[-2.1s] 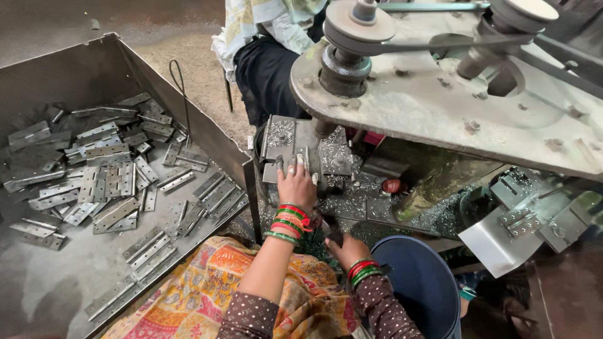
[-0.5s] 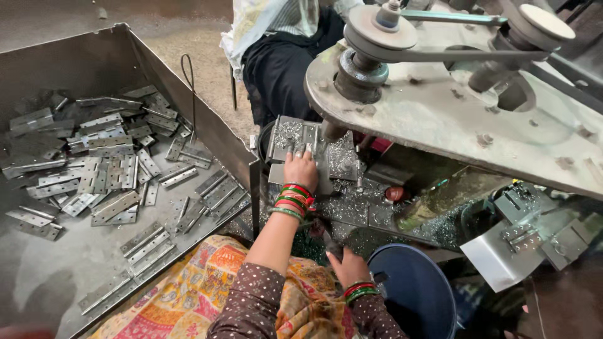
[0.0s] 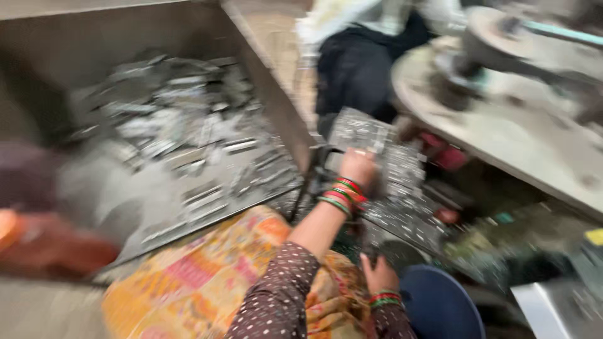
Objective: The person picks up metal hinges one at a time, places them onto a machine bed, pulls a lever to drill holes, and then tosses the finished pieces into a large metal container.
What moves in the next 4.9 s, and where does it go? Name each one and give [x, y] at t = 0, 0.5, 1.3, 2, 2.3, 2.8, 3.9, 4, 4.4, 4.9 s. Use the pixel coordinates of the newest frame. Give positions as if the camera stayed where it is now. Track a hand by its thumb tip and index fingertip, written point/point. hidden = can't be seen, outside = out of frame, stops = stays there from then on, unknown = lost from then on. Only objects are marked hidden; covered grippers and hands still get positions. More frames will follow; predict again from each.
drill machine lever handle: [371, 256] [380, 243] [378, 246] [375, 244] [375, 243] [374, 241] [375, 240] [372, 247] [376, 241] [373, 241]
steel hinge: [201, 195] [192, 200] [287, 164] [368, 185] [369, 168] [369, 165] [370, 159] [372, 159] [374, 153] [373, 152]
left hand: [369, 170]/[367, 168] [210, 204]/[202, 185] [271, 185]/[277, 172] [370, 205]/[365, 189] [364, 186]/[363, 178] [365, 184]/[363, 175] [365, 178]/[363, 175] [367, 172]/[365, 170] stops
right hand: [363, 255]/[380, 260] [374, 247]/[391, 250] [370, 248]/[384, 255] stops

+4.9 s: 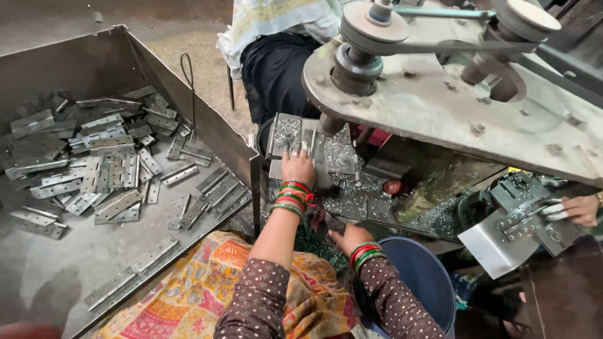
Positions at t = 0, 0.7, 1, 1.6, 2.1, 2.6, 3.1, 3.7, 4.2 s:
drill machine lever handle: [334, 225] [332, 242] [336, 233] [336, 228] [336, 227] [333, 240] [333, 239] [336, 234] [343, 235]
steel hinge: [310, 142] [311, 131] [311, 148] [313, 150] [313, 166] [309, 153] [309, 146] [311, 140] [317, 131]
left hand: [308, 162]/[307, 160] [310, 157]/[309, 157] [311, 175]/[310, 174] [320, 166]/[318, 160] [317, 190]/[311, 173] [315, 171]/[308, 166] [308, 166]/[307, 161] [309, 165]/[308, 164] [313, 167]/[311, 164]
right hand: [330, 234]/[346, 236] [326, 246]/[340, 245] [331, 240]/[347, 241] [331, 235]/[346, 235] [333, 235]/[347, 234] [328, 245]/[343, 241] [328, 244]/[343, 236] [332, 238]/[347, 234] [336, 242]/[352, 241]

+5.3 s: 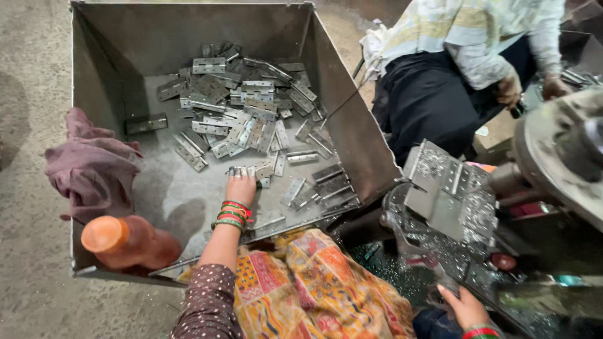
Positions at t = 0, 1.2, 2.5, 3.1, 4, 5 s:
drill machine lever handle: [448, 285] [438, 291] [433, 289] [432, 291] [429, 299] [429, 296]
steel hinge: [247, 171] [411, 182] [470, 236] [468, 214] [473, 210] [473, 196]
left hand: [250, 177]/[249, 167] [371, 178]/[369, 163] [447, 251]/[440, 233] [440, 229]/[437, 221] [442, 225]/[440, 221] [442, 213]/[441, 211]
right hand: [438, 283]/[449, 286] [433, 294]/[442, 302] [430, 295]/[442, 302] [425, 300]/[436, 307] [425, 300]/[430, 307] [424, 298]/[431, 310]

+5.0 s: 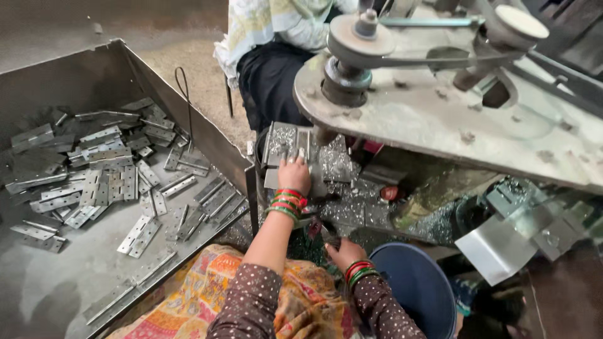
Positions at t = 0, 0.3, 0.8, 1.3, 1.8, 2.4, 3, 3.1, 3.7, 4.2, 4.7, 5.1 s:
drill machine lever handle: [332, 240] [328, 251] [334, 231] [333, 234] [333, 235] [332, 243] [333, 242] [331, 248] [329, 246] [331, 252] [332, 250] [344, 237]
steel hinge: [304, 145] [303, 141] [307, 184] [302, 168] [308, 174] [306, 164] [307, 162] [308, 157] [305, 155] [308, 151] [308, 140] [307, 138]
left hand: [304, 169]/[304, 168] [303, 164]/[303, 162] [310, 204]/[309, 188] [312, 172]/[308, 165] [313, 190]/[304, 176] [307, 182]/[304, 177] [307, 180]/[305, 175] [307, 178]/[305, 173] [307, 179]/[307, 176] [303, 174]/[303, 174] [307, 169]/[307, 170] [203, 209]/[196, 190]
right hand: [327, 244]/[340, 250] [324, 255]/[340, 250] [329, 241]/[345, 241] [327, 242]/[341, 243] [329, 242]/[344, 241] [326, 246]/[339, 249] [328, 250]/[341, 250] [327, 254]/[341, 252] [326, 250]/[340, 252] [326, 253]/[340, 252] [328, 256]/[344, 251] [338, 241]/[352, 239]

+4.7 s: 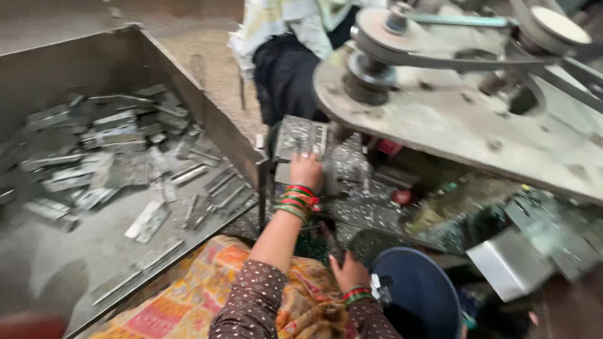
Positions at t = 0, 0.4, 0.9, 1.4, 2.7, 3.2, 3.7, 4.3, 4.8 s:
drill machine lever handle: [336, 251] [349, 239] [353, 233] [351, 231] [341, 240] [339, 243] [337, 244] [336, 253] [336, 252]
steel hinge: [147, 220] [147, 220] [146, 217] [124, 242] [318, 174] [316, 167] [316, 164] [318, 156] [316, 147]
left hand: [317, 168]/[316, 169] [209, 202]/[204, 182] [154, 214]/[166, 201] [125, 239]/[120, 225] [323, 200]/[324, 189] [318, 187]/[316, 185] [316, 184]/[315, 182] [316, 177]/[316, 175] [314, 168]/[313, 172]
right hand: [332, 257]/[348, 254] [343, 242]/[357, 242] [347, 240]/[362, 237] [345, 238]/[365, 233] [334, 246]/[350, 246] [333, 249]/[348, 252] [332, 251]/[345, 255] [332, 258]/[346, 257] [330, 256]/[346, 253]

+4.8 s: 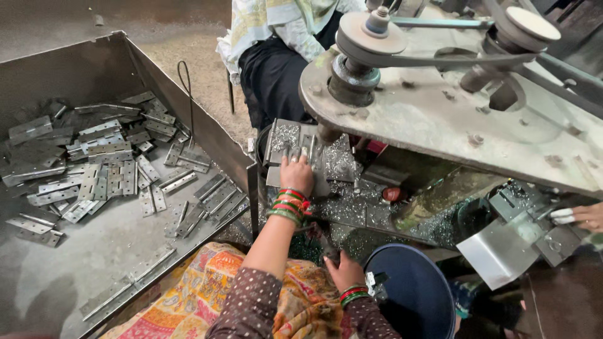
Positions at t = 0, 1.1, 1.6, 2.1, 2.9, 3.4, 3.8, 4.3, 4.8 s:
drill machine lever handle: [331, 252] [335, 238] [333, 238] [333, 239] [332, 250] [335, 248] [343, 243] [333, 237] [339, 248]
steel hinge: [308, 149] [308, 190] [308, 169] [308, 166] [311, 159] [311, 150] [312, 139] [306, 146] [312, 140]
left hand: [307, 170]/[306, 173] [310, 208]/[309, 191] [315, 189]/[311, 179] [311, 192]/[308, 181] [308, 189]/[308, 185] [309, 181]/[308, 178] [317, 168]/[315, 166] [305, 169]/[305, 159] [305, 174]/[304, 167]
right hand: [325, 256]/[341, 253] [330, 245]/[342, 247] [328, 246]/[340, 246] [328, 249]/[344, 250] [328, 257]/[339, 255] [329, 253]/[341, 255] [333, 246]/[348, 250] [329, 244]/[344, 243] [332, 253]/[347, 251]

